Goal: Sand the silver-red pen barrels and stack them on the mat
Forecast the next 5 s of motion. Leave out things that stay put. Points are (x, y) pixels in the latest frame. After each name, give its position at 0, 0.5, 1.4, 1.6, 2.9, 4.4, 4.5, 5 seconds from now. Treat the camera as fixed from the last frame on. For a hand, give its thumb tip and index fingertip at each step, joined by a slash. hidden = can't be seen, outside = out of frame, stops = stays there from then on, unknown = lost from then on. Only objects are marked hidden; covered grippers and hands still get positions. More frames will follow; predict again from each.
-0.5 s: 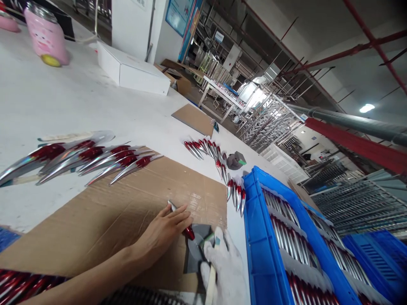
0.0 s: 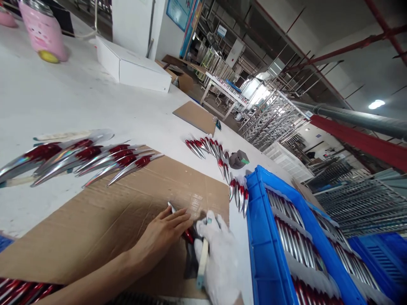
silver-red pen barrel: (186, 232) (187, 233) (188, 232) (188, 233) (189, 235) (186, 254) stops
green and dark gray sanding block: (199, 229) (215, 254) (201, 243) (217, 267) (212, 254) (215, 254) (215, 251) (206, 251)
cream sanding stick with teal tips: (203, 257) (225, 283) (208, 282) (231, 298) (223, 290) (222, 281) (223, 278) (217, 288)
left hand: (180, 227)/(194, 225) (182, 227)/(193, 225) (184, 226)/(194, 226) (185, 227)/(195, 227) (181, 227)/(193, 226) (177, 254)/(187, 244) (177, 255)/(186, 246) (179, 257)/(189, 247)
right hand: (209, 251)/(201, 234) (214, 263)/(207, 245) (196, 261)/(194, 252) (213, 284)/(213, 271) (206, 262)/(203, 251) (227, 267)/(227, 245) (223, 256)/(225, 234) (206, 261)/(210, 243)

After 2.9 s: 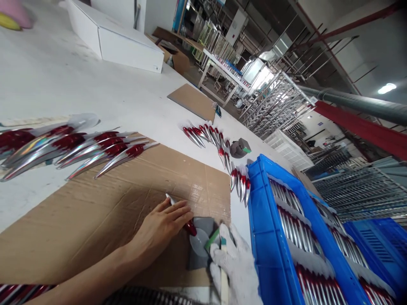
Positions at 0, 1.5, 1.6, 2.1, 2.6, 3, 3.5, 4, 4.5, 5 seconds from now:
silver-red pen barrel: (188, 225) (186, 242) (187, 243) (187, 244) (183, 242) (181, 245) (173, 257) (171, 262) (171, 269) (172, 242)
green and dark gray sanding block: (212, 242) (215, 243) (216, 240) (206, 240) (244, 235) (202, 228) (210, 229) (220, 215) hidden hidden
cream sanding stick with teal tips: (224, 276) (223, 269) (224, 265) (217, 275) (253, 254) (211, 264) (222, 259) (230, 236) hidden hidden
left hand: (180, 217)/(193, 215) (177, 242)/(187, 233) (177, 244)/(186, 234) (178, 246)/(188, 237) (174, 248)/(188, 233) (191, 252)/(194, 242) (179, 262)/(191, 251) (185, 264)/(198, 261) (179, 276)/(193, 260) (183, 243)/(190, 238)
right hand: (206, 250)/(203, 239) (227, 254)/(228, 234) (223, 245)/(226, 224) (206, 250)/(210, 232) (237, 243)/(246, 221) (211, 245)/(205, 229) (217, 248)/(211, 230) (213, 226)/(207, 213) unknown

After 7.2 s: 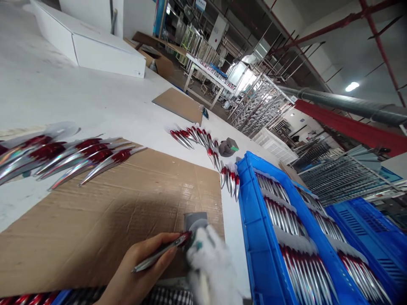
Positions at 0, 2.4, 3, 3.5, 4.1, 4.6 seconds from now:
silver-red pen barrel: (163, 250) (116, 170) stops
silver-red pen barrel: (179, 139) (182, 159) (183, 241) (185, 240) (184, 240) (180, 222)
green and dark gray sanding block: (189, 247) (215, 216) (213, 237) (214, 235) (216, 232) (219, 238)
cream sanding stick with teal tips: (203, 283) (220, 229) (221, 257) (222, 256) (223, 254) (231, 267)
left hand: (176, 246)/(183, 241) (185, 161)/(186, 159) (163, 246)/(183, 230) (159, 251)/(184, 233) (164, 250)/(184, 235) (171, 216)/(186, 220)
right hand: (196, 251)/(195, 233) (215, 220)/(216, 214) (203, 250)/(210, 234) unknown

